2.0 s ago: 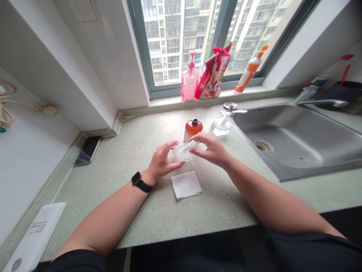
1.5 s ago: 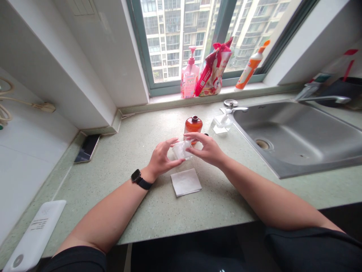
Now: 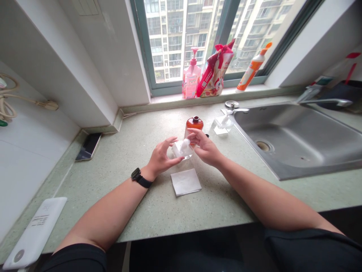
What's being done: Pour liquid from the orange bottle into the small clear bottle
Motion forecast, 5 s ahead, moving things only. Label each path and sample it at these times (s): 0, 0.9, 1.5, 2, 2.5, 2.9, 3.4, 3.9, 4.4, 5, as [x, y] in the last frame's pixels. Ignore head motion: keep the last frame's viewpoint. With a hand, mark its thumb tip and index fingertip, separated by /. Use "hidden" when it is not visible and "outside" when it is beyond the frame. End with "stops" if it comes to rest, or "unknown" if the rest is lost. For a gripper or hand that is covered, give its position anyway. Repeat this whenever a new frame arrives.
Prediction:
small clear square bottle: [182, 150] [181, 151] [181, 150] [182, 151] [182, 150] [182, 152] [183, 152] [185, 151] [202, 139] [236, 134]
white pump head with tube: [186, 143] [186, 144] [186, 143] [187, 145] [186, 144] [187, 146] [189, 147] [193, 147] [218, 126] [244, 123]
left hand: [183, 159]/[177, 138] [184, 159]/[178, 138] [184, 160]/[178, 139] [184, 160]/[179, 139] [184, 160]/[179, 139] [185, 161]/[180, 140] [185, 162]/[181, 141] [188, 163]/[180, 141] [177, 155]/[175, 137] [176, 147]/[178, 139]
right hand: [191, 148]/[186, 132] [194, 149]/[186, 133] [193, 150]/[187, 133] [196, 149]/[186, 136] [199, 144]/[191, 132] [190, 151]/[181, 142] [186, 152]/[183, 146] [183, 150]/[189, 148] [210, 128]/[212, 130] [234, 127]/[240, 128]

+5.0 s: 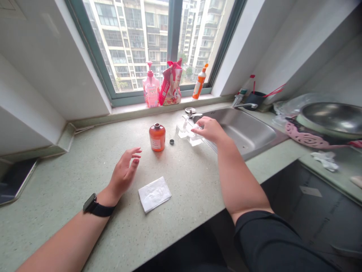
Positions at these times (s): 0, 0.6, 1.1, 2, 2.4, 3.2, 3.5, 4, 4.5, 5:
orange bottle: [157, 138] [157, 138] [157, 138] [143, 153] [145, 153] [148, 155] [147, 154] [148, 156] [144, 152] [143, 151]
small black cap: [171, 142] [171, 142] hidden hidden [168, 143] [159, 140] [155, 143] [155, 144] [154, 141] [154, 145]
left hand: [138, 159]/[141, 150] [140, 160]/[142, 151] [140, 159]/[140, 149] [148, 164]/[138, 147] [149, 165]/[139, 147] [150, 167]/[144, 148] [148, 167]/[142, 148] [148, 169]/[144, 150] [145, 162]/[136, 145] [142, 160]/[137, 145]
right hand: [192, 130]/[197, 130] [187, 126]/[189, 122] [155, 145]/[164, 123] [165, 144]/[161, 133] [169, 146]/[163, 144] [161, 137]/[165, 140] [156, 144]/[159, 139] [157, 146]/[154, 139] [161, 142]/[155, 134] [157, 148]/[156, 146]

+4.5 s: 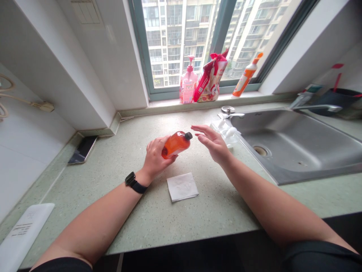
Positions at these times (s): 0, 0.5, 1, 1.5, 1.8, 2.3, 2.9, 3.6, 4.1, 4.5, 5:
orange bottle: [176, 144] [176, 144] [177, 145] [181, 143] [204, 126] [204, 129] stops
small black cap: [188, 136] [189, 139] [191, 140] [193, 135] [213, 119] [210, 118] [207, 118] stops
left hand: [176, 155]/[171, 137] [173, 152]/[171, 137] [176, 155]/[172, 138] [182, 160]/[172, 137] [176, 155]/[172, 138] [176, 156]/[175, 140] [177, 156]/[177, 142] [174, 153]/[163, 164] [172, 154]/[161, 162] [169, 145]/[155, 154] [158, 149]/[150, 160]
right hand: [197, 137]/[191, 128] [191, 143]/[190, 140] [192, 144]/[189, 141] [184, 150]/[190, 131] [202, 130]/[213, 118] [202, 129]/[211, 121] [204, 129]/[213, 117] [181, 150]/[181, 154] stops

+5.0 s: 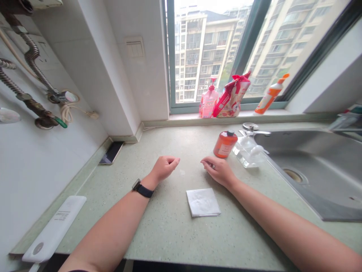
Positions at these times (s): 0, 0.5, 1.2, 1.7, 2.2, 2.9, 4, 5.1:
orange bottle: [225, 144] [225, 144] [225, 144] [221, 145] [183, 157] [182, 156] [181, 155] [164, 147]
small black cap: [230, 134] [230, 134] [230, 134] [226, 133] [193, 149] [192, 148] [191, 147] [204, 155]
left hand: [180, 160]/[170, 170] [178, 159]/[168, 168] [180, 161]/[172, 172] [181, 161]/[174, 172] [189, 171]/[180, 149] [188, 168]/[178, 149] [187, 166]/[177, 147] [171, 154]/[155, 139]
right hand: [203, 162]/[201, 166] [200, 158]/[196, 158] [230, 126]/[231, 125] [219, 134]/[224, 135] [193, 152]/[191, 151] [195, 151]/[188, 147] [198, 147]/[188, 152] [204, 158]/[200, 154]

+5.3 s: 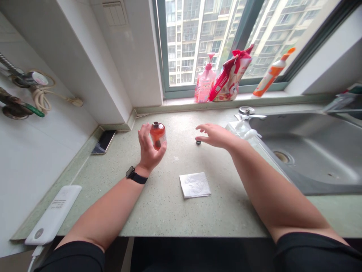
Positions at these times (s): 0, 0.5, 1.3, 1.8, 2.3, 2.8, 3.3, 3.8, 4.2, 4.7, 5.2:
small clear square bottle: [248, 138] [248, 138] [210, 142] [177, 150] [173, 151] stops
white pump head with tube: [253, 133] [253, 133] [221, 131] [188, 141] [183, 144] [182, 143] [181, 142] [179, 141] [179, 143] [178, 140] [180, 140]
left hand: [164, 143]/[152, 126] [177, 157]/[181, 154] [179, 158]/[180, 146] [186, 164]/[175, 140] [183, 159]/[174, 142] stops
right hand: [196, 139]/[196, 132] [241, 129]/[251, 129] [213, 135]/[222, 136] [184, 143]/[189, 142] [181, 147]/[184, 146] [180, 149]/[174, 134] [183, 149]/[177, 124] [187, 148]/[179, 122] [200, 133]/[190, 113] [188, 136]/[181, 117] [178, 146]/[176, 121]

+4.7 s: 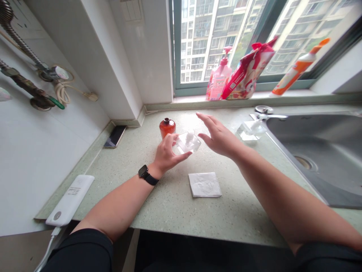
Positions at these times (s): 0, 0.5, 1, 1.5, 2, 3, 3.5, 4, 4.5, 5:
white pump head with tube: [191, 137] [193, 137] [191, 136] [199, 131] [206, 125] [210, 129] [219, 132] [225, 137] [223, 140] [215, 136]
right hand: [200, 134]/[194, 114] [190, 143]/[189, 118] [197, 142]/[193, 135] [194, 136]/[193, 132] [200, 129]/[200, 126] [205, 134]/[206, 130] [212, 138]/[207, 135] [227, 142]/[222, 138] [226, 146]/[223, 139] [207, 145]/[202, 130]

